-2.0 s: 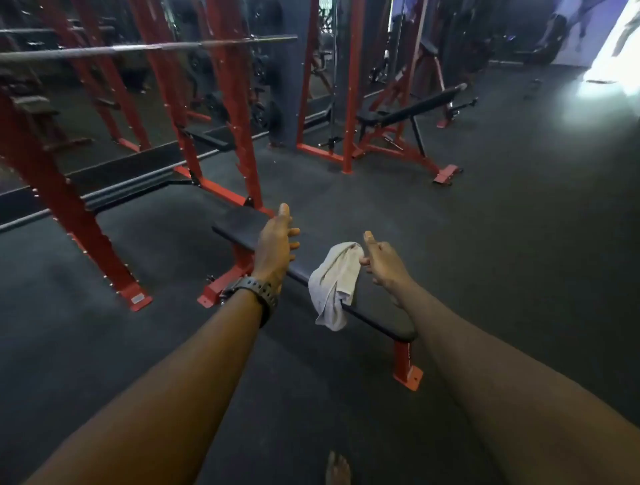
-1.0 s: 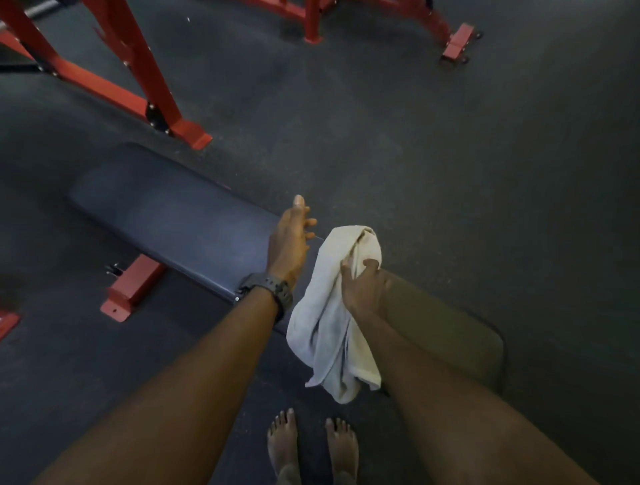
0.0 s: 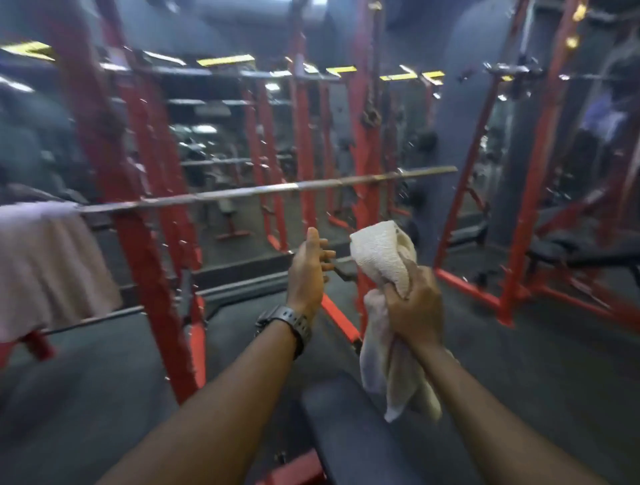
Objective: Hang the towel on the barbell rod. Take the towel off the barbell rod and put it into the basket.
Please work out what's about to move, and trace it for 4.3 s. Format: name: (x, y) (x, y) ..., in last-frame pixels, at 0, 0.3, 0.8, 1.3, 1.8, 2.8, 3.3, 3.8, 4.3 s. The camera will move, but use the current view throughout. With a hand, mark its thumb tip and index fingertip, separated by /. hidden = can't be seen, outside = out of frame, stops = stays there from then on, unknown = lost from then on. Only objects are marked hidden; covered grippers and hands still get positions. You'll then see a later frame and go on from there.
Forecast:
cream towel: (390, 315) (245, 273) (89, 277) (75, 237) (64, 233) outside outside hidden hidden
purple and white striped towel: (50, 268) (50, 268) (50, 268) (50, 268) (17, 258) outside hidden hidden hidden
left hand: (311, 231)/(331, 246) (100, 167)/(145, 188) outside outside (25, 202)/(0, 204) outside unknown
right hand: (388, 282)/(395, 262) (235, 200)/(248, 175) (68, 194)/(86, 172) (46, 185)/(61, 167) (43, 194)/(54, 178) outside outside unknown

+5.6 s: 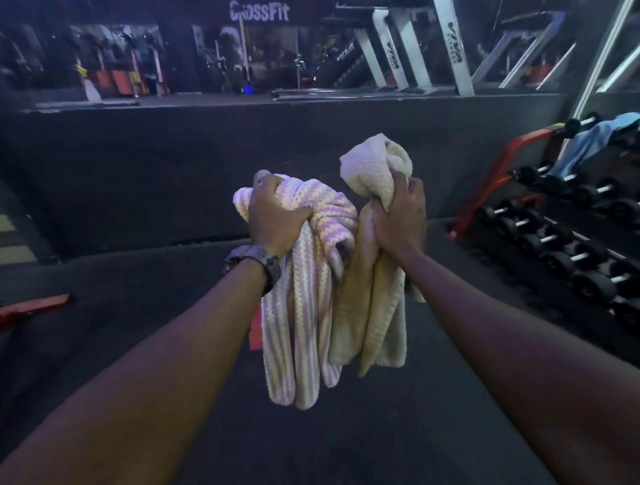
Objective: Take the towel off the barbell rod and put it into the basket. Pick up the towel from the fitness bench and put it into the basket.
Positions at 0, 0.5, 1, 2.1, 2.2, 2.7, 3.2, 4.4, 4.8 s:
cream towel: (372, 260) (360, 238) (353, 243) (337, 304) stops
purple and white striped towel: (298, 280) (303, 242) (313, 248) (312, 300) stops
grey towel: hidden (267, 200) (267, 200) (267, 200) (267, 200) (267, 200) (267, 200) (271, 144) (285, 153)
left hand: (309, 209)/(291, 189) (306, 188)/(297, 176) (315, 201)/(305, 197) (308, 213)/(305, 217) (302, 194)/(300, 199) (265, 138)/(265, 144) (244, 146)/(247, 152) (267, 108)/(274, 120) (298, 118)/(301, 128)
right hand: (378, 201)/(392, 167) (349, 186)/(357, 166) (340, 198)/(348, 185) (324, 224)/(329, 224) (319, 203)/(322, 204) (291, 143)/(293, 150) (266, 155)/(268, 159) (290, 123)/(288, 118) (318, 135)/(315, 128)

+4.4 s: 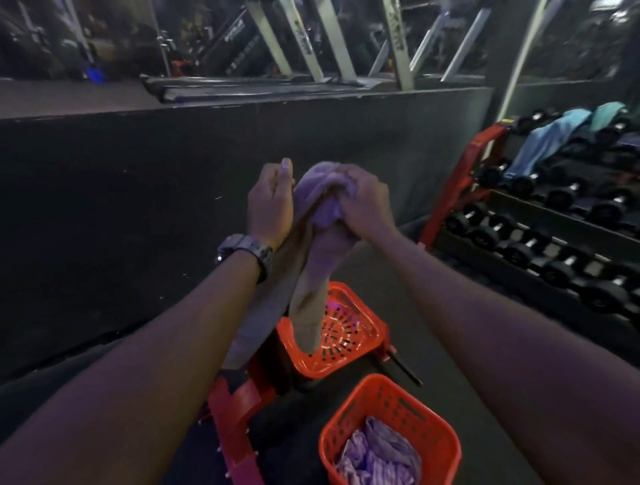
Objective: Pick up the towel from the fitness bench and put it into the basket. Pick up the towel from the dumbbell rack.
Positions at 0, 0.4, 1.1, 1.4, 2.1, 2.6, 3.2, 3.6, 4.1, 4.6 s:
grey towel: (305, 255) (454, 341) (438, 439) (445, 484) hidden hidden hidden hidden hidden hidden
left hand: (285, 160)/(291, 185) (414, 195)/(419, 221) (440, 293)/(444, 310) (550, 246)/(546, 273) outside outside outside outside outside outside
right hand: (340, 188)/(330, 177) (473, 236)/(458, 216) (447, 382)/(458, 368) (613, 312)/(606, 325) unknown

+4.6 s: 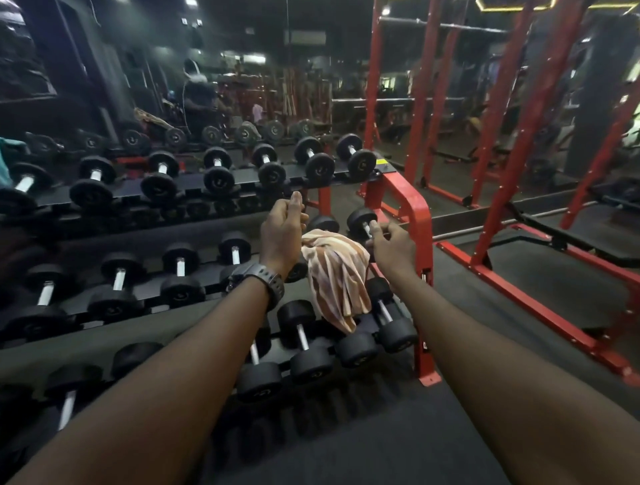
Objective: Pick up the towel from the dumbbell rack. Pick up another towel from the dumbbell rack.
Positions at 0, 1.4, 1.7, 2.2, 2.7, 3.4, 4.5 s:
brown and white striped towel: (336, 277) (335, 266) (332, 263) (292, 170) (177, 130) outside outside
left hand: (295, 193)/(308, 213) (308, 203)/(313, 211) (304, 194)/(309, 202) (250, 111)/(257, 124) (66, 50)/(76, 74) outside outside
right hand: (374, 221)/(370, 237) (313, 253)/(321, 239) (321, 239)/(319, 236) (284, 147)/(279, 140) (159, 94)/(157, 83) outside outside

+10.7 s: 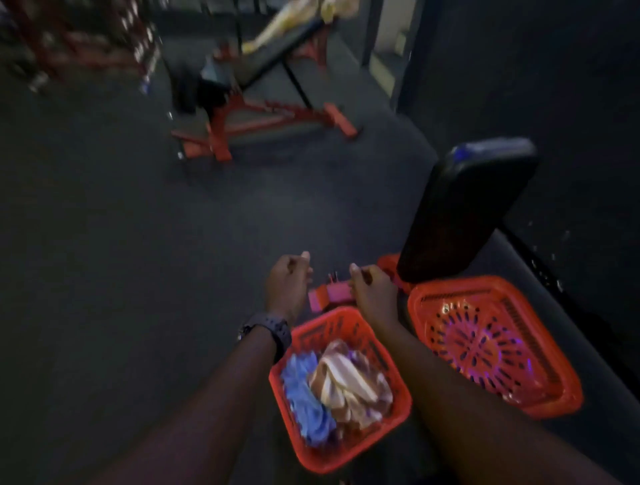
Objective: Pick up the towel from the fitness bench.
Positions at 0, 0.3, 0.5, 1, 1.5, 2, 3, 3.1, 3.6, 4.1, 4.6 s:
yellow and white striped towel: (300, 18) (300, 18) (300, 18) (300, 18) (300, 18) (300, 18) (300, 18) (300, 18) (300, 18) (300, 18) (325, 9)
left hand: (304, 248)/(308, 261) outside/(261, 22) outside outside outside outside outside outside outside outside outside
right hand: (354, 261)/(352, 276) (369, 24)/(351, 64) outside outside outside outside outside outside outside outside (308, 14)/(310, 9)

